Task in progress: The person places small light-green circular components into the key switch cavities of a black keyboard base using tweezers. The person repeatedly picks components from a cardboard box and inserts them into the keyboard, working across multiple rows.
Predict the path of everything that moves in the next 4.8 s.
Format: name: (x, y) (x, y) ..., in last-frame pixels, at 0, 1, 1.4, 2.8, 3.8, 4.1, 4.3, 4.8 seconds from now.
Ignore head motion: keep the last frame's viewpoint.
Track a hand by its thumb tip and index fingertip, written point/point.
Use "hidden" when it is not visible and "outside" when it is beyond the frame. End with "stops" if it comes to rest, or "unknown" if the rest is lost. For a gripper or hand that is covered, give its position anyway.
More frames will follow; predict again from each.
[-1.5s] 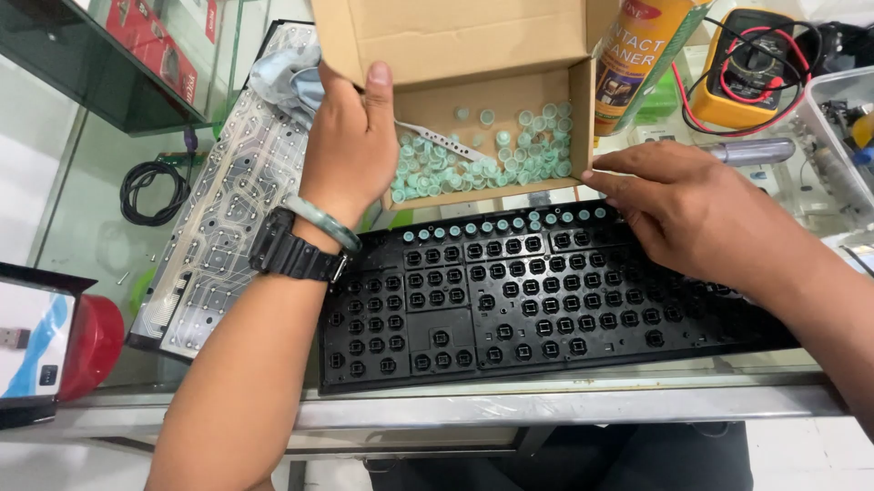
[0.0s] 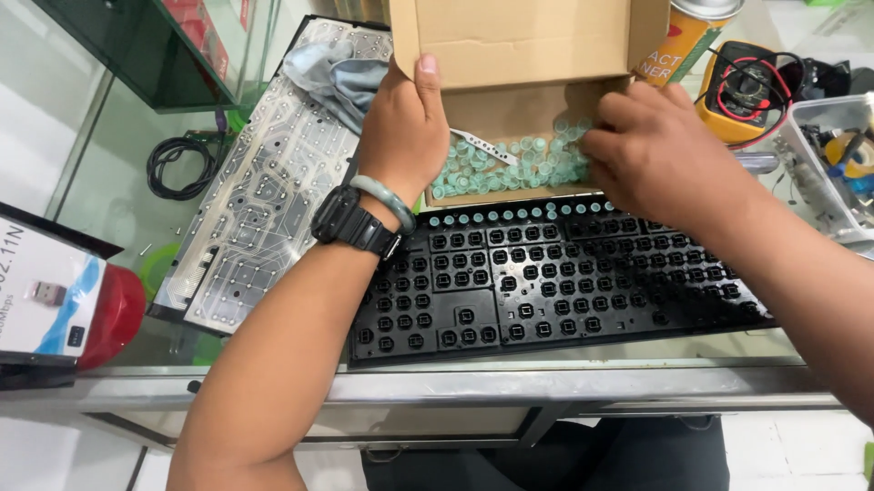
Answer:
open brown cardboard box: (526, 106) (492, 119) (499, 114) (485, 122) (495, 105) stops
left hand: (427, 60)/(434, 128) (400, 67)/(406, 110) (406, 63)/(409, 109) (426, 103)/(417, 143) (568, 168)/(560, 163) (571, 172)/(565, 177) (575, 172)/(572, 168) (587, 134)/(578, 136)
right hand: (588, 162)/(612, 160) (633, 203)/(626, 206) (628, 202)/(627, 204) (656, 170)/(653, 157) (692, 169)/(691, 154) (696, 167)/(700, 159) stops

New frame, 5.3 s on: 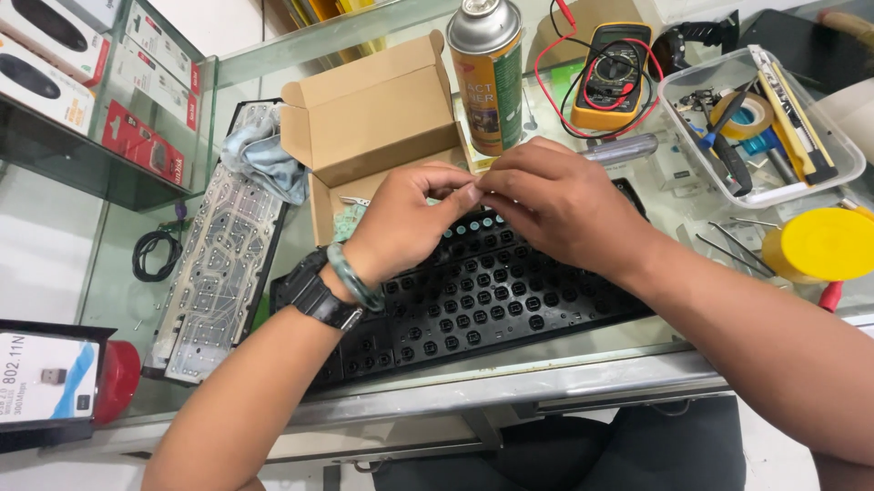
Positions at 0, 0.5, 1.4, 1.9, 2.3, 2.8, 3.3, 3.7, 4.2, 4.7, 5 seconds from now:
light-green rubber dome: (477, 184) (490, 195) (511, 212) (512, 214) (512, 216) (510, 213) (511, 214) (511, 214) hidden hidden hidden
left hand: (479, 190)/(488, 194) (440, 209)/(451, 174) (364, 227)/(370, 215) (368, 230)/(378, 217) (364, 227)/(373, 217) (367, 228)/(376, 218) (367, 229)/(377, 218) (336, 200)/(321, 186) (320, 209)/(312, 223) (317, 201)/(294, 201) (315, 205)/(294, 210)
right hand: (482, 198)/(481, 187) (504, 185)/(488, 182) (510, 217)/(504, 210) (512, 213)/(506, 215) (514, 212)/(507, 217) (508, 213)/(506, 211) (514, 212)/(507, 216) (526, 205)/(507, 213) (482, 213)/(452, 196) (476, 213)/(466, 201) (477, 202)/(461, 193)

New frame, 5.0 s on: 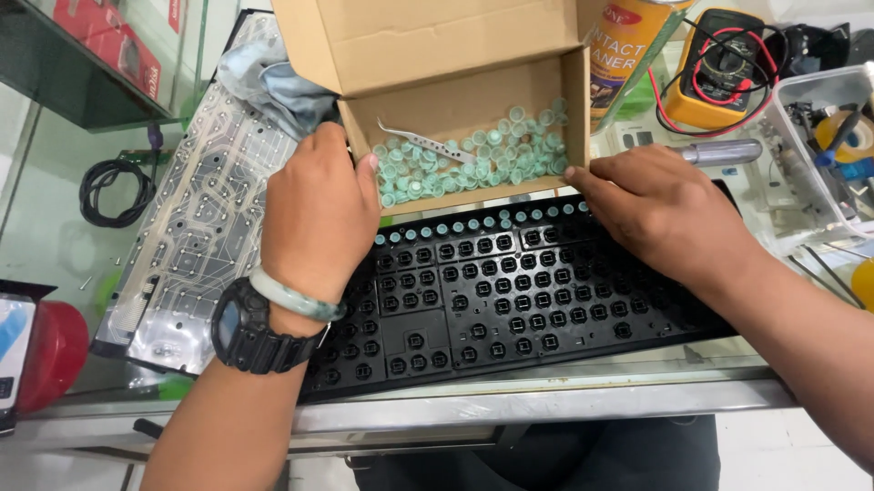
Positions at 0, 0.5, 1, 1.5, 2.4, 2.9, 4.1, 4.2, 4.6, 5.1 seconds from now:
light-green rubber dome: hidden hidden hidden hidden (492, 179) (468, 106) (501, 158) (546, 186) hidden hidden
left hand: (371, 160)/(345, 161) (398, 167)/(345, 164) (485, 183)/(478, 178) (480, 181)/(477, 179) (496, 180)/(485, 183) (469, 100)/(466, 101) (497, 157)/(496, 156) (533, 174)/(530, 172) (560, 159)/(558, 165) (452, 140)/(445, 146)
right hand: (586, 187)/(571, 173) (603, 197)/(566, 180) (590, 185)/(575, 185) (590, 175)/(576, 175) (654, 171)/(645, 145) (558, 154)/(563, 162) (625, 163)/(611, 149) (636, 166)/(632, 152) (615, 187)/(626, 171) (609, 176)/(609, 168)

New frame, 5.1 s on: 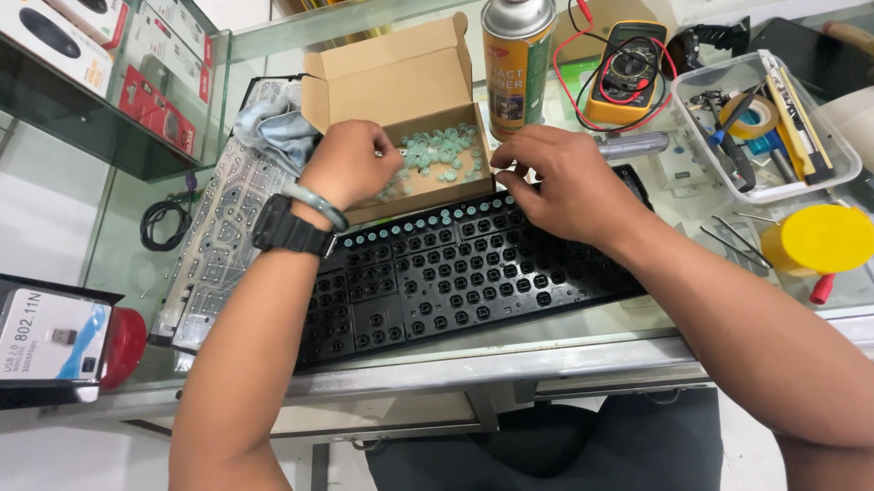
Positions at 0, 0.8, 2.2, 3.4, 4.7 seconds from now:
left hand: (394, 158)/(393, 164) (447, 162)/(465, 144) (323, 167)/(316, 158) (332, 168)/(328, 158) (344, 171)/(346, 167)
right hand: (501, 173)/(494, 166) (508, 153)/(501, 152) (541, 194)/(534, 191) (453, 157)/(452, 158) (485, 150)/(482, 155)

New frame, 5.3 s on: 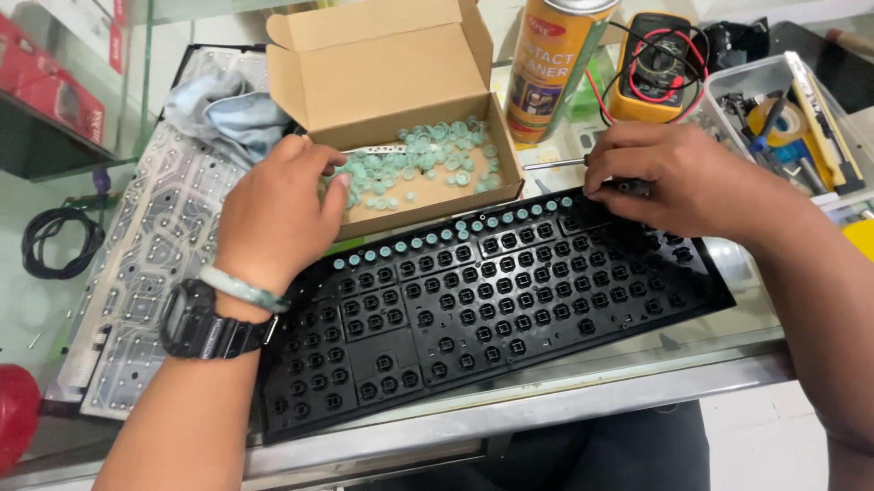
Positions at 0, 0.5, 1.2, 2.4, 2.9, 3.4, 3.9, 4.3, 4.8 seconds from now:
light-green rubber dome: hidden hidden hidden hidden hidden hidden (593, 185) (607, 189) (603, 200)
left hand: (340, 176)/(339, 164) (350, 177)/(339, 162) (442, 285)/(446, 235) (497, 411)/(537, 311) (497, 402)/(535, 309) (499, 394)/(538, 304) (462, 409)/(525, 339) (436, 402)/(514, 349) (427, 397)/(512, 349)
right hand: (596, 197)/(593, 194) (596, 197)/(591, 200) (594, 200)/(588, 198) (475, 131)/(488, 147) (462, 137)/(474, 141) (565, 157)/(568, 148) (600, 190)/(601, 184) (617, 193)/(616, 190) (610, 207)/(610, 198)

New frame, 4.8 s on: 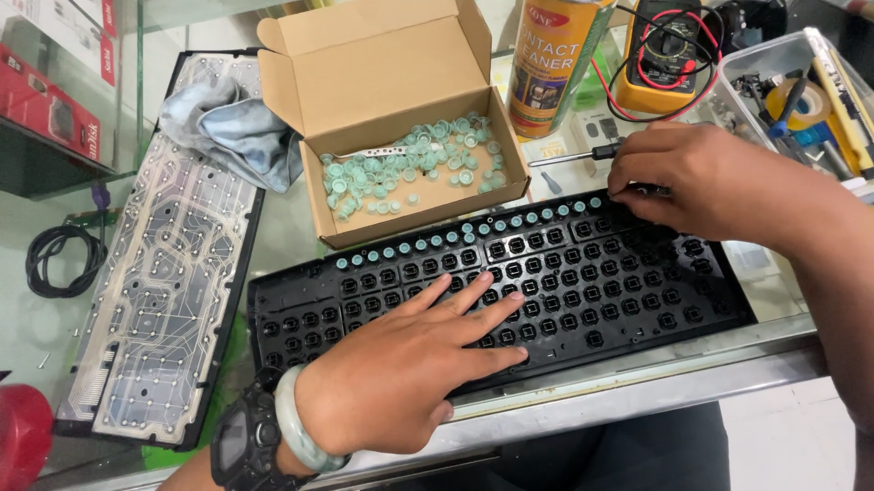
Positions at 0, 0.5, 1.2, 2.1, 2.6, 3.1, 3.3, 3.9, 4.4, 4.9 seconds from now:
left hand: (437, 406)/(522, 356) (441, 413)/(521, 357) (438, 413)/(522, 359) (465, 404)/(512, 341) (462, 407)/(510, 344) (459, 408)/(510, 347) (455, 411)/(505, 346) stops
right hand: (619, 204)/(619, 195) (617, 209)/(614, 203) (632, 207)/(617, 196) (472, 139)/(490, 141) (483, 140)/(490, 143) (635, 189)/(641, 188) (639, 190)/(647, 188) (629, 196)/(645, 198) (627, 199)/(649, 204) (631, 190)/(629, 192)

